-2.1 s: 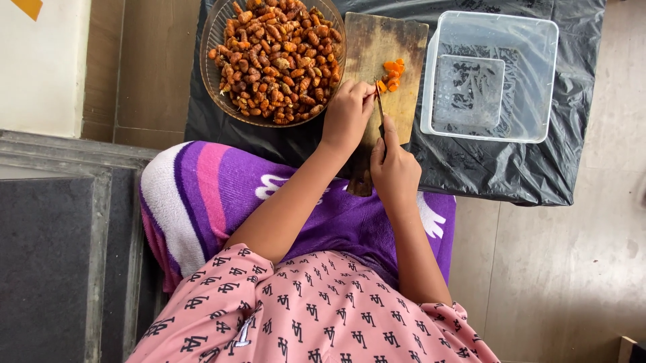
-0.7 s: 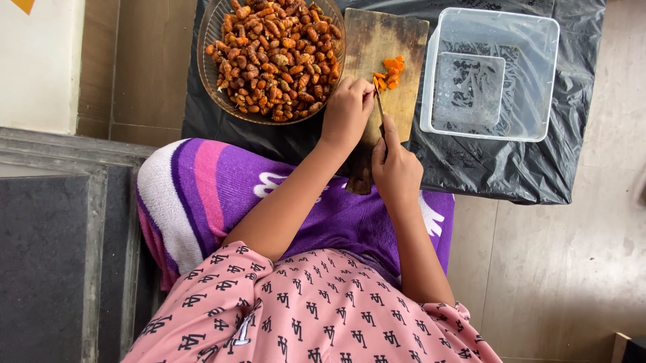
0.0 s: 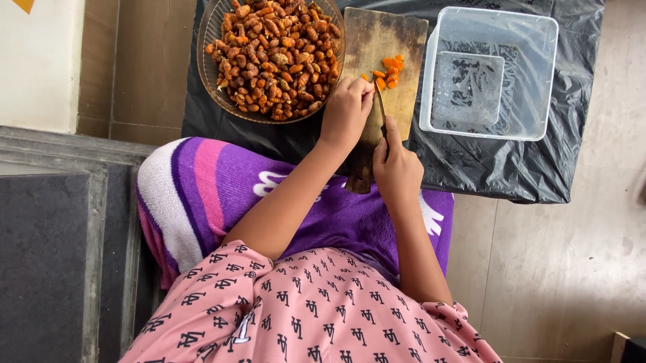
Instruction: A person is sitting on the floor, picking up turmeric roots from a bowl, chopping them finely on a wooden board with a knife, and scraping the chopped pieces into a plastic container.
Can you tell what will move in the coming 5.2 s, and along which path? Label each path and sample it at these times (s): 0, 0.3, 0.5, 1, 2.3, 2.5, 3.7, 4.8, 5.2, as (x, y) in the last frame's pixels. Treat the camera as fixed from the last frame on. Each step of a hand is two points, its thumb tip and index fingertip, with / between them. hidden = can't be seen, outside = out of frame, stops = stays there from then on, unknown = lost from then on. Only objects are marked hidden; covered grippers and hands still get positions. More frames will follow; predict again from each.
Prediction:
left hand: (370, 95)/(368, 94) (368, 96)/(368, 92) (369, 96)/(368, 94) (370, 95)/(367, 94) (368, 97)/(366, 97) (367, 97)/(366, 96) (364, 100)/(362, 103) (310, 40)/(320, 16) (310, 46)/(318, 18)

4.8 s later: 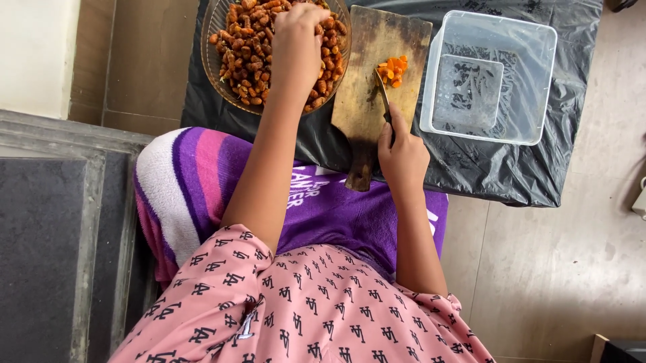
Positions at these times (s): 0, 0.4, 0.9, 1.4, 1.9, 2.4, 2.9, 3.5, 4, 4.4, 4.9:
small black-handled knife: (386, 104) (385, 102) (384, 110) (388, 105) (383, 102) (382, 101) (386, 109) (369, 67) (389, 91) (385, 100) (384, 100)
turmeric root: hidden (323, 26) (387, 69) (375, 85) (376, 85) (375, 86) (376, 86) (375, 84) stops
orange turmeric slice: hidden hidden hidden hidden hidden (364, 58) (364, 58) (360, 38) hidden hidden hidden
left hand: (316, 34)/(327, 10) (315, 41)/(324, 12) (385, 72)/(394, 57) (376, 91)/(373, 80) (374, 92)/(373, 85) (375, 92)/(373, 87) (379, 96)/(377, 77) (366, 98)/(363, 91) (365, 96)/(372, 70) (371, 86)/(374, 68) (371, 89)/(373, 76)
right hand: (389, 128)/(393, 105) (389, 130)/(393, 107) (387, 132)/(391, 107) (389, 133)/(393, 108) (383, 137)/(389, 109) (379, 130)/(386, 105) (386, 137)/(390, 112) (377, 85)/(375, 67) (392, 118)/(395, 96) (386, 129)/(393, 104) (385, 132)/(393, 107)

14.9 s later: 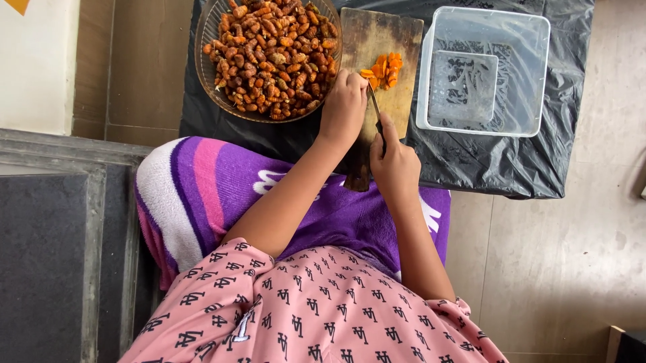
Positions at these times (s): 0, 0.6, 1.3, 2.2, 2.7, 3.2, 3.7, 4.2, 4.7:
small black-handled knife: (376, 111) (375, 106) (377, 110) (370, 141) (378, 140) (379, 114) (382, 124) (379, 123) (387, 107)
turmeric root: (366, 86) (367, 86) (367, 86) (362, 121) (365, 117) (370, 91) (372, 95) hidden hidden
left hand: (361, 87)/(358, 91) (363, 87)/(358, 94) (361, 88)/(358, 93) (354, 119)/(353, 126) (358, 120)/(356, 125) (363, 90)/(360, 98) (364, 92)/(361, 100) (365, 67)/(370, 69) (318, 40)/(336, 38)
right hand: (381, 138)/(382, 113) (378, 132)/(380, 109) (380, 137)/(382, 112) (373, 167)/(377, 142) (383, 169)/(384, 144) (381, 138)/(383, 114) (386, 149)/(388, 127) (380, 143)/(386, 127) (389, 129)/(398, 113)

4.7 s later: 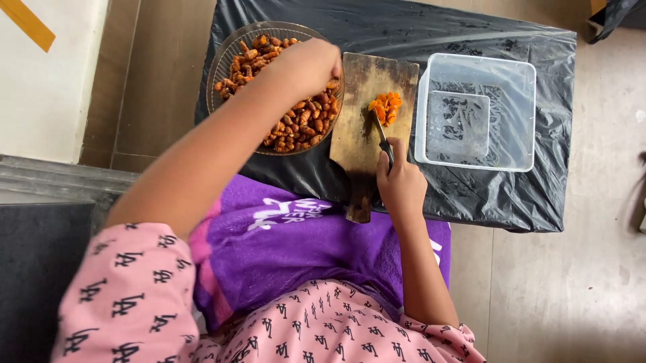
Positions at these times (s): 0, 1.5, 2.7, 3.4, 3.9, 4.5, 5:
left hand: (320, 78)/(336, 77) (332, 114)/(334, 104) (330, 108)/(326, 103) (360, 95)/(358, 104) (364, 128)/(364, 128) (368, 132)/(366, 118) (369, 131)/(368, 119)

